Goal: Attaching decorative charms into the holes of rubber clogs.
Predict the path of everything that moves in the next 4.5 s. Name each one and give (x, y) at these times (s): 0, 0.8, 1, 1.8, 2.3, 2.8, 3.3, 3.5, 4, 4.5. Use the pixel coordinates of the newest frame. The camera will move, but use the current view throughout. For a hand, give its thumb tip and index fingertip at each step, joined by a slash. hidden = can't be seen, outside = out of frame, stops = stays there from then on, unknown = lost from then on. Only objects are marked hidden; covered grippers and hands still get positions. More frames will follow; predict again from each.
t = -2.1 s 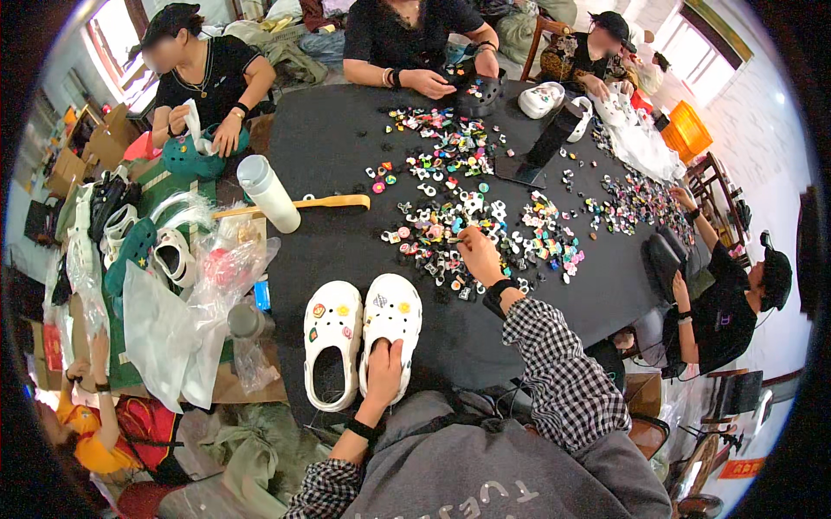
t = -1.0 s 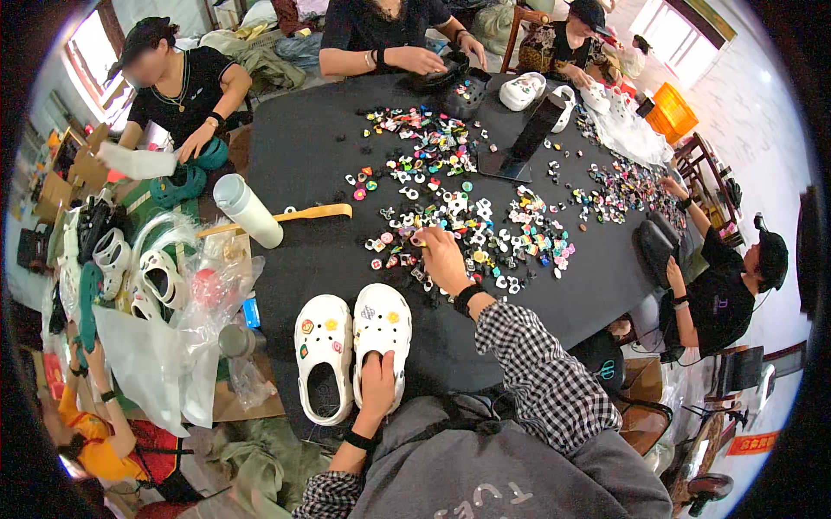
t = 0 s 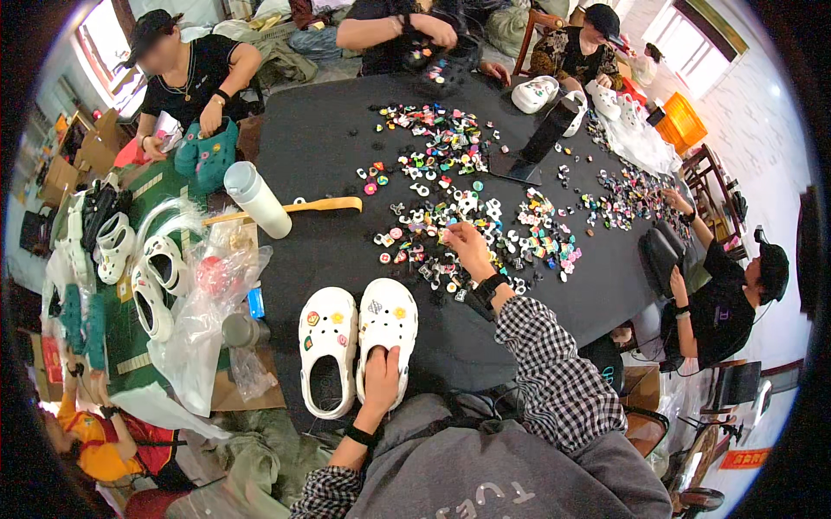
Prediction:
right hand: (447, 232)/(449, 229) (445, 231)/(445, 230) (450, 228)/(450, 228) (446, 241)/(444, 228) (453, 237)/(451, 230) (441, 241)/(437, 236) (424, 248)/(415, 239) (432, 245)/(424, 236) (441, 238)/(434, 229) (443, 242)/(437, 234)

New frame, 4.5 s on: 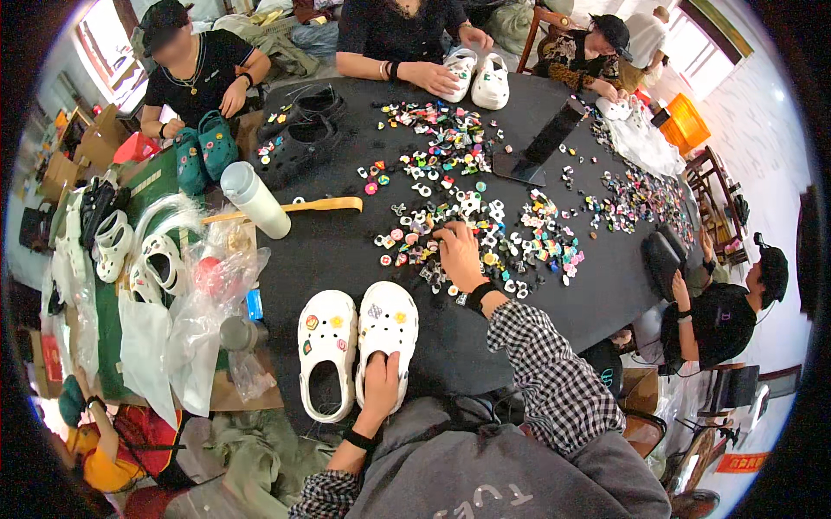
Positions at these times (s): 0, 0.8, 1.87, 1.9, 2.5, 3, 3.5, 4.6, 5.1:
round pink and white charm: hidden (440, 240) (411, 333) (410, 333) (401, 337) (404, 334) (396, 331) hidden hidden
right hand: (444, 244)/(438, 236) (438, 241)/(443, 236) (414, 336)/(412, 329) (412, 336)/(410, 330) (407, 342)/(406, 332) (405, 337)/(412, 327) (402, 339)/(406, 330) (391, 345)/(393, 283) (392, 346)/(390, 280)

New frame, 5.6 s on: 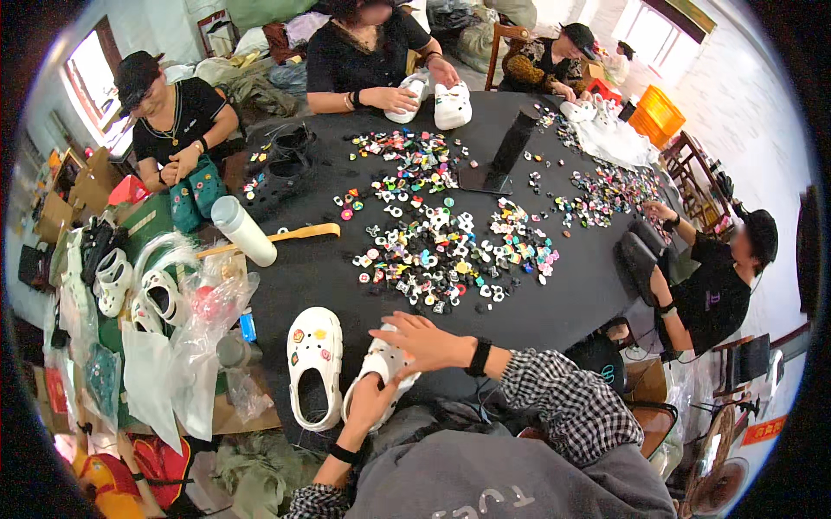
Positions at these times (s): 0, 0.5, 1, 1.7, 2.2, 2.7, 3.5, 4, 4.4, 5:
left hand: (399, 378)/(383, 386) (408, 395)/(401, 392) (409, 395)/(402, 389) (407, 393)/(400, 387) (413, 394)/(401, 392) (407, 394)/(397, 394) (407, 393)/(399, 393) (407, 386)/(398, 375) (413, 383)/(403, 373) (407, 385)/(396, 386)
right hand: (402, 377)/(374, 331) (415, 391)/(391, 362) (414, 388)/(394, 362) (410, 378)/(393, 362) (414, 392)/(393, 362) (411, 384)/(393, 362) (408, 383)/(393, 362) (411, 382)/(399, 349) (413, 382)/(417, 328) (412, 378)/(389, 347)

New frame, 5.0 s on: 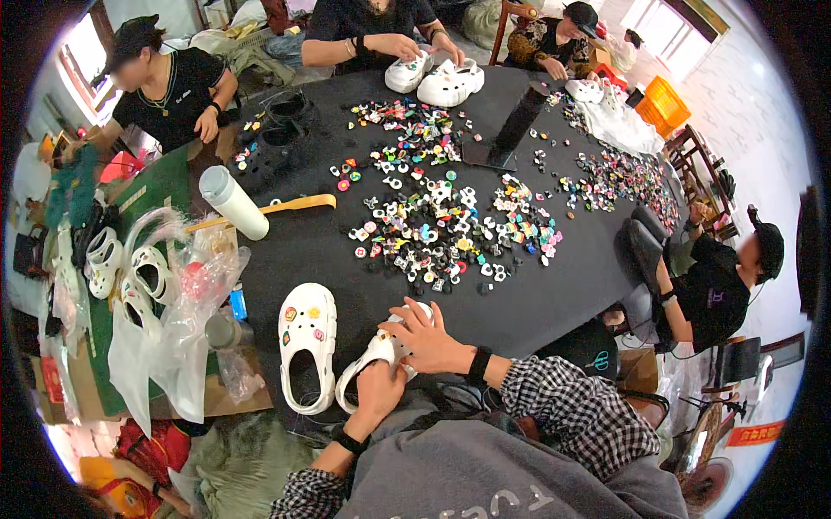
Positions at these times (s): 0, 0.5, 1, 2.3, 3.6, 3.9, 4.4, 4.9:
white rubber clog: (384, 349) (386, 352) (377, 341) (376, 331) (365, 335) stops
left hand: (402, 367)/(391, 367) (400, 366)/(393, 360) (391, 351)/(384, 341) (384, 346)/(379, 342) (371, 353)/(369, 351) (378, 344)/(374, 347) stops
right hand: (408, 359)/(384, 326) (406, 359)/(383, 328) (418, 355)/(409, 328) (366, 450)/(363, 428) (439, 382)/(432, 370) (489, 325)/(487, 316) (446, 270)/(450, 256) (472, 274)/(467, 263)

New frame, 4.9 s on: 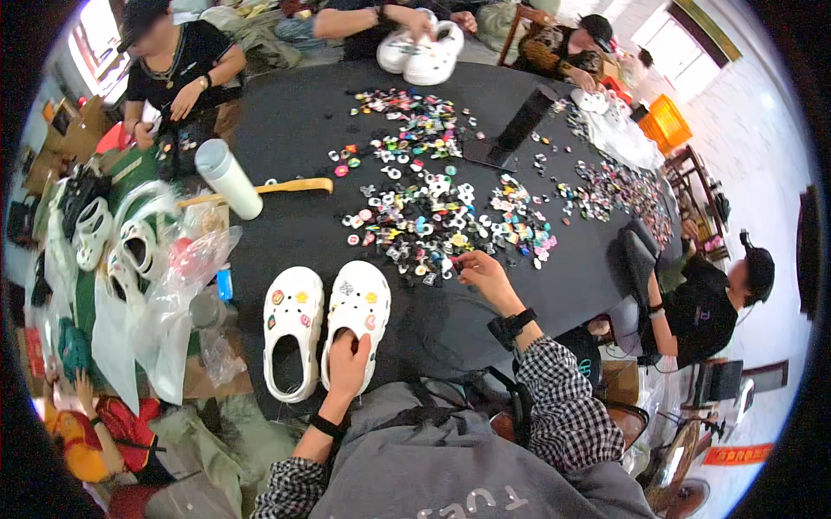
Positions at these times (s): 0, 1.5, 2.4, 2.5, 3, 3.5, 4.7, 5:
right hand: (463, 272)/(458, 260) (489, 251)/(486, 243) (443, 247)/(439, 233) (447, 249)/(441, 234) (453, 249)/(451, 234) (529, 265)/(531, 259) (521, 259)/(516, 256) (525, 259)/(522, 258)

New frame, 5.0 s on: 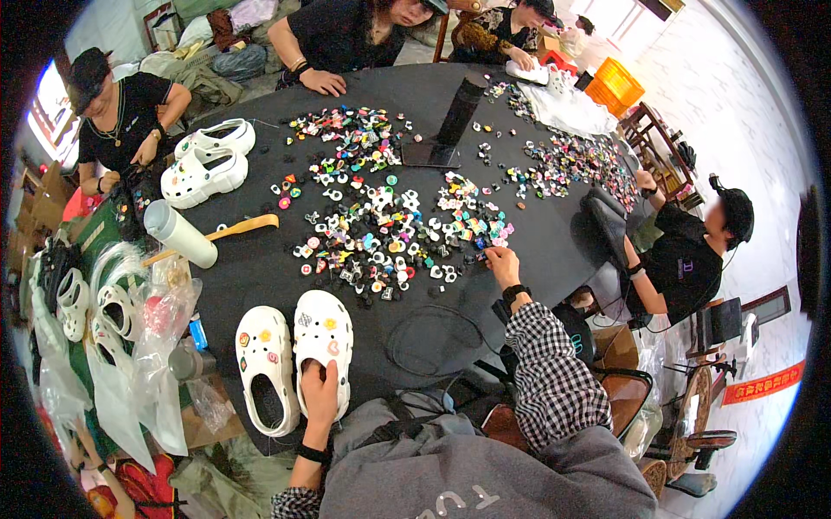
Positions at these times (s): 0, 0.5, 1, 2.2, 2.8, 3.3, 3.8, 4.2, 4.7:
small blue charm: hidden hidden hidden hidden hidden (469, 260) (469, 254) (455, 257) (330, 332)
left hand: (333, 364)/(330, 360) (333, 363)/(329, 359) (332, 364)/(330, 358) (335, 363)/(332, 361) (335, 362)/(332, 357) (333, 365)/(330, 362) (343, 360)/(339, 357) (322, 348)/(330, 337) (324, 350)/(327, 342)
right hand: (489, 251)/(485, 250) (501, 252)/(497, 244) (495, 260)/(497, 248) (477, 251)/(475, 244) (471, 258)/(469, 257) (467, 255)/(466, 254) (471, 255)/(472, 253) (457, 258)/(459, 251) (333, 329)/(333, 321)

